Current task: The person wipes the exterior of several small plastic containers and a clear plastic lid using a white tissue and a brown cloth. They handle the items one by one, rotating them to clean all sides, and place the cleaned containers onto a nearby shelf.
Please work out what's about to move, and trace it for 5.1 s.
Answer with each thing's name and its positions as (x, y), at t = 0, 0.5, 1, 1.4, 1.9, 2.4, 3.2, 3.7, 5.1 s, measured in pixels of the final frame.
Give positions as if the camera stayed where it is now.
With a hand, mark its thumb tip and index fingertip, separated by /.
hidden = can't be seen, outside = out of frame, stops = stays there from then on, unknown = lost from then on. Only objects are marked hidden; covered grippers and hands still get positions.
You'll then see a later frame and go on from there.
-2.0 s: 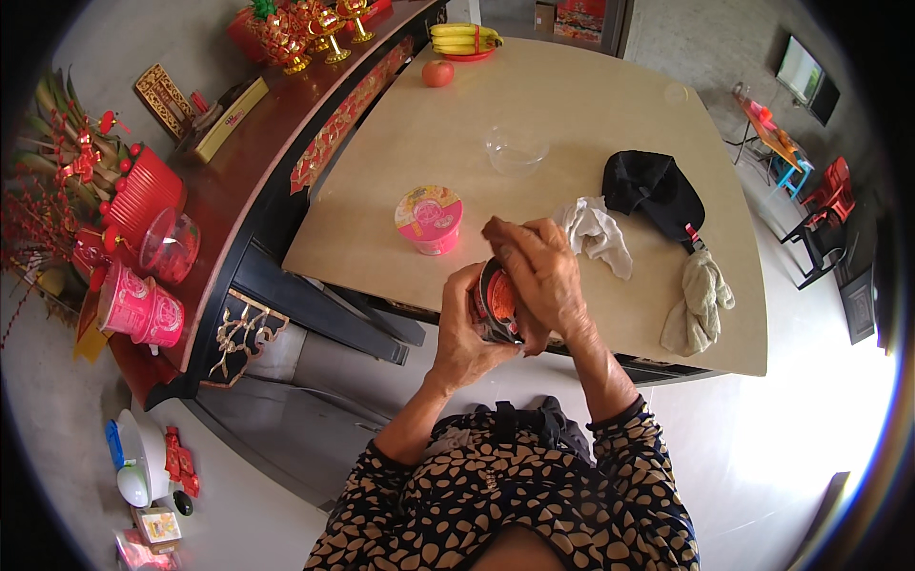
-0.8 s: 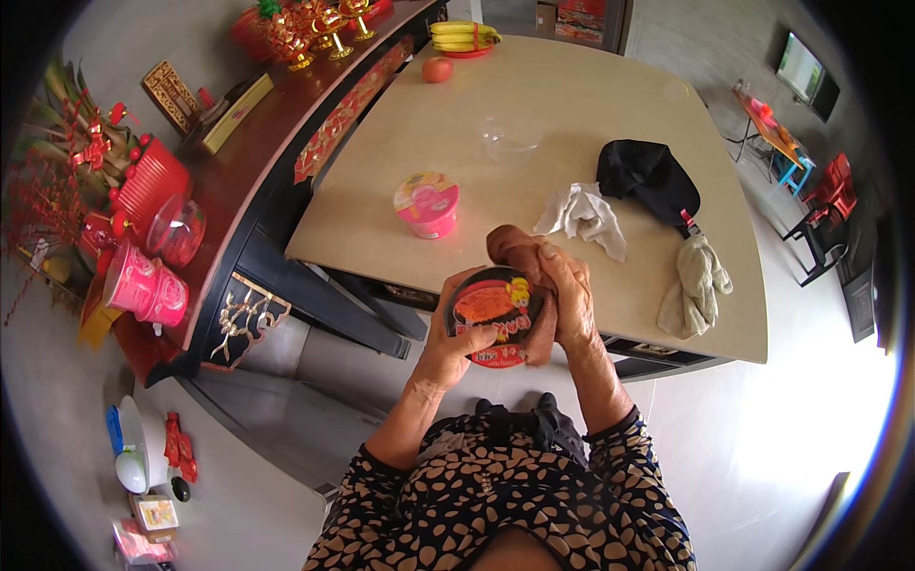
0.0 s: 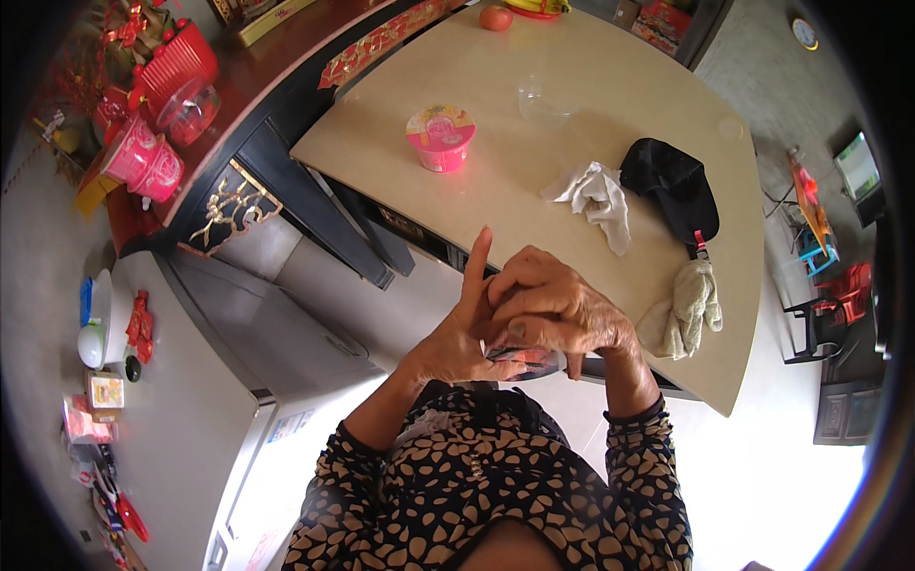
black instant noodle cup: (523, 354) (519, 333) (476, 265) (387, 235) (292, 224) (212, 132) (202, 110) stops
pink instant noodle cup: (442, 138) (442, 138) (442, 138) (442, 138) (442, 138) (442, 138) (442, 138) (442, 138) (445, 176)
brown cloth: (503, 297) (529, 255) (524, 310) (441, 251) (328, 243) (327, 265) (389, 271) (486, 251) (436, 199)
left hand: (524, 370)/(482, 232) (512, 342)/(467, 246) (493, 294)/(430, 248) (432, 273)/(360, 224) (307, 237)/(311, 215) (252, 132)/(185, 149) (246, 96)/(181, 135) (469, 171)/(401, 132) (471, 232)/(429, 177)
right hand: (514, 334)/(499, 322) (560, 258)/(519, 258) (510, 265)/(512, 219) (445, 217)/(433, 177) (337, 265)/(321, 229) (336, 266)/(328, 241) (397, 275)/(391, 249) (492, 244)/(498, 217) (443, 228)/(425, 207)

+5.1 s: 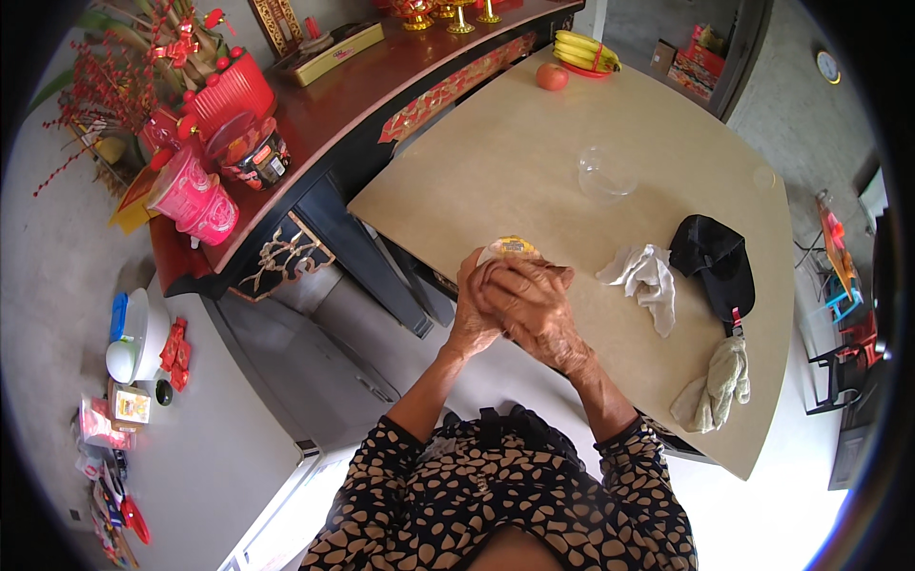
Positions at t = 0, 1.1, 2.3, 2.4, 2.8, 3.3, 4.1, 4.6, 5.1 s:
pink instant noodle cup: (509, 257) (512, 250) (469, 279) (464, 289) (450, 294) (412, 326) (391, 308) (419, 326) (439, 348)
brown cloth: (500, 283) (476, 265) (514, 271) (505, 265) (495, 315) (462, 333) (436, 303) (468, 310) (440, 297)
left hand: (527, 309)/(491, 254) (510, 304)/(505, 268) (486, 300)/(473, 262) (494, 322)/(469, 269) (479, 328)/(417, 257) (417, 320)/(424, 289) (385, 301)/(410, 277) (416, 324)/(430, 293) (447, 347)/(418, 292)
right hand: (505, 311)/(489, 290) (476, 299)/(461, 284) (534, 256)/(514, 240) (527, 245)/(499, 242) (491, 295)/(509, 256) (479, 322)/(465, 288) (442, 316)/(450, 267) (473, 295)/(458, 273) (452, 330)/(437, 289)

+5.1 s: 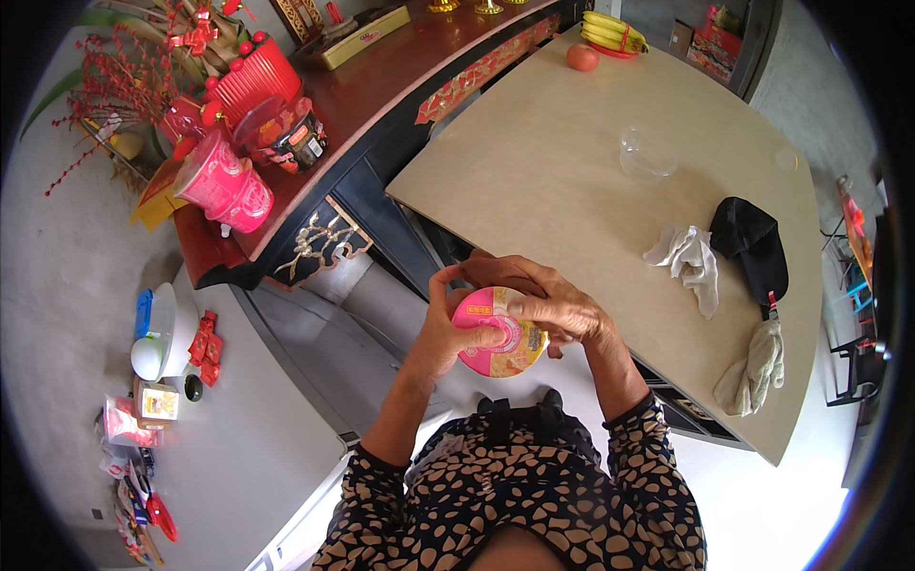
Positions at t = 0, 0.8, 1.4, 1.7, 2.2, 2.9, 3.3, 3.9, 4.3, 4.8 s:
pink instant noodle cup: (499, 331) (486, 325) (467, 331) (473, 333) (459, 327) (468, 329) (463, 331) (474, 345) (490, 333) (496, 331)
brown cloth: (497, 278) (520, 285) (512, 321) (521, 319) (512, 334) (514, 346) (496, 337) (522, 336) (526, 322) (517, 327)
left hand: (505, 330)/(469, 274) (501, 319)/(484, 269) (474, 319)/(456, 272) (468, 324)/(480, 291) (419, 310)/(455, 290) (431, 303)/(485, 294) (434, 310)/(489, 298) (453, 317)/(488, 307) (452, 312)/(479, 295) (465, 308)/(484, 288)
right hand: (511, 312)/(492, 270) (531, 289)/(514, 266) (528, 324)/(507, 301) (538, 319)/(520, 293) (529, 308)/(505, 294) (510, 361)/(516, 327) (501, 361)/(507, 327) (539, 361)/(534, 322) (537, 351)/(529, 319) (533, 354)/(517, 322)

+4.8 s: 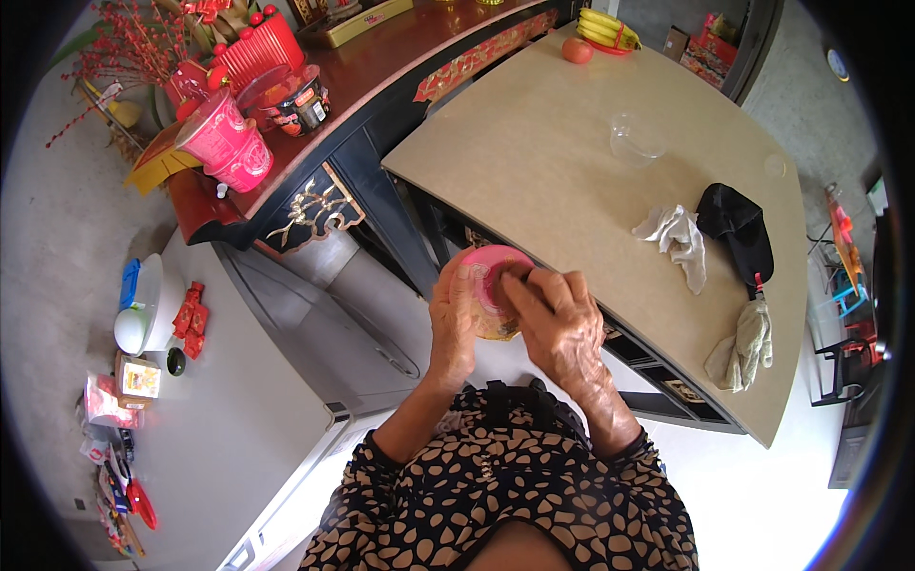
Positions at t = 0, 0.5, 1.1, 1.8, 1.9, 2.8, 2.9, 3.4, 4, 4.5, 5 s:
pink instant noodle cup: (490, 291) (503, 278) (517, 276) (508, 285) (506, 284) (510, 268) (521, 268) (510, 285) (484, 257) (466, 260) (470, 261)
brown cloth: (512, 285) (495, 302) (509, 281) (518, 253) (514, 256) (515, 289) (497, 312) (510, 244) (539, 287) (505, 272) (509, 271)
left hand: (460, 265)/(478, 251) (467, 263)/(487, 245) (538, 330)/(503, 248) (536, 323)/(501, 246) (535, 322)/(499, 244) (532, 320)/(499, 238) (528, 325)/(506, 242) (533, 323)/(501, 244) (512, 295)/(486, 240) (486, 274)/(473, 234) (448, 266)/(446, 222)
right hand: (527, 314)/(512, 279) (521, 321)/(496, 292) (527, 307)/(510, 271) (532, 284)/(521, 242) (528, 290)/(515, 249) (536, 324)/(517, 298) (517, 344)/(493, 320) (527, 276)/(515, 238) (551, 278)/(543, 249) (502, 296)/(503, 267) (505, 304)/(510, 274)

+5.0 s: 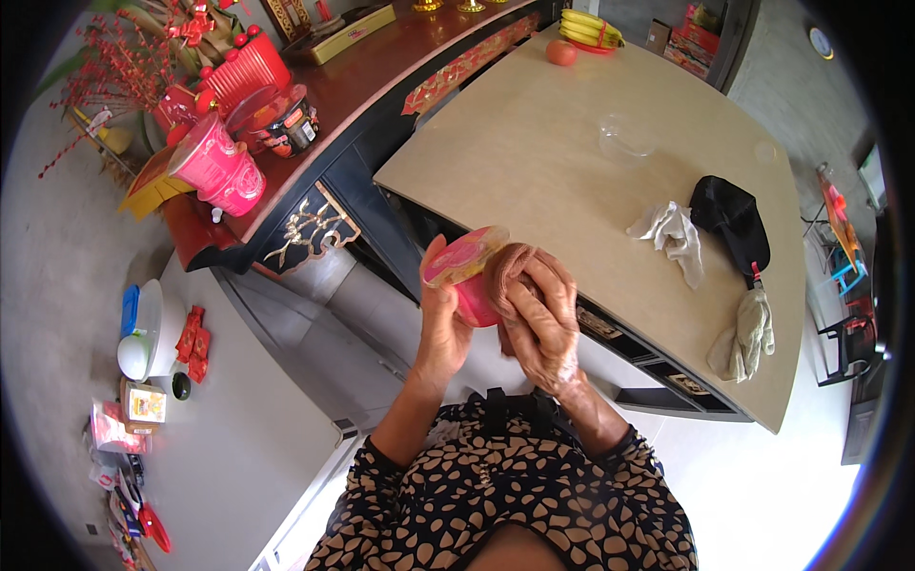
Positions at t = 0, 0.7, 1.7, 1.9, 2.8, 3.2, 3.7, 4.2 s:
pink instant noodle cup: (467, 274) (453, 262) (473, 285) (473, 276) (458, 270) (462, 272) (452, 270) (462, 269)
brown cloth: (506, 283) (473, 291) (518, 306) (519, 264) (468, 319) (498, 317) (512, 324) (493, 292)
left hand: (445, 281)/(441, 237) (424, 273)/(434, 235) (433, 277)/(451, 245) (427, 265)/(465, 239) (421, 277)/(463, 262) (418, 279)/(455, 263) (412, 276)/(448, 260) (437, 278)/(467, 254)
right hand: (504, 315)/(508, 286) (476, 329)/(463, 305) (517, 320)/(508, 298) (519, 286)/(519, 254) (476, 352)/(460, 338) (505, 301)/(511, 268) (506, 336)/(514, 291) (487, 327)/(496, 296)

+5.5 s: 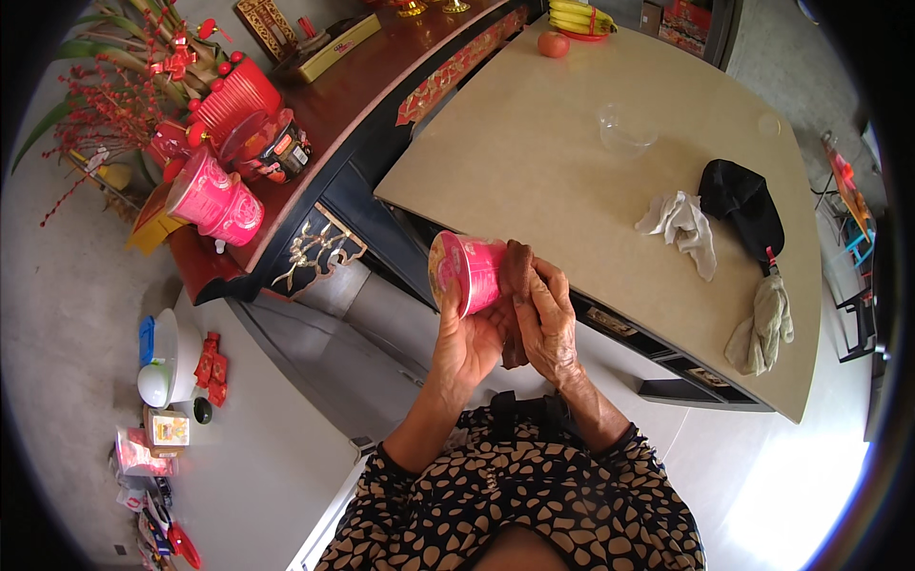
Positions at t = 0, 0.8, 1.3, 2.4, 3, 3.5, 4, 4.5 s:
pink instant noodle cup: (467, 273) (512, 270) (532, 254) (539, 244) (532, 251) (538, 228) (535, 245) (544, 242)
brown cloth: (515, 295) (560, 269) (566, 249) (533, 254) (540, 209) (512, 241) (554, 224) (568, 241)
left hand: (445, 279)/(492, 261) (511, 283)/(519, 258) (544, 265)/(512, 227) (557, 289)/(521, 222) (562, 285)/(524, 217) (555, 278)/(522, 218) (561, 279)/(524, 217) (568, 279)/(529, 210)
right hand: (519, 303)/(516, 269) (564, 242)/(545, 232) (576, 274)/(571, 245) (553, 281)/(533, 260) (547, 238)/(539, 206) (532, 270)/(514, 246) (562, 255)/(552, 225) (568, 233)/(574, 203)

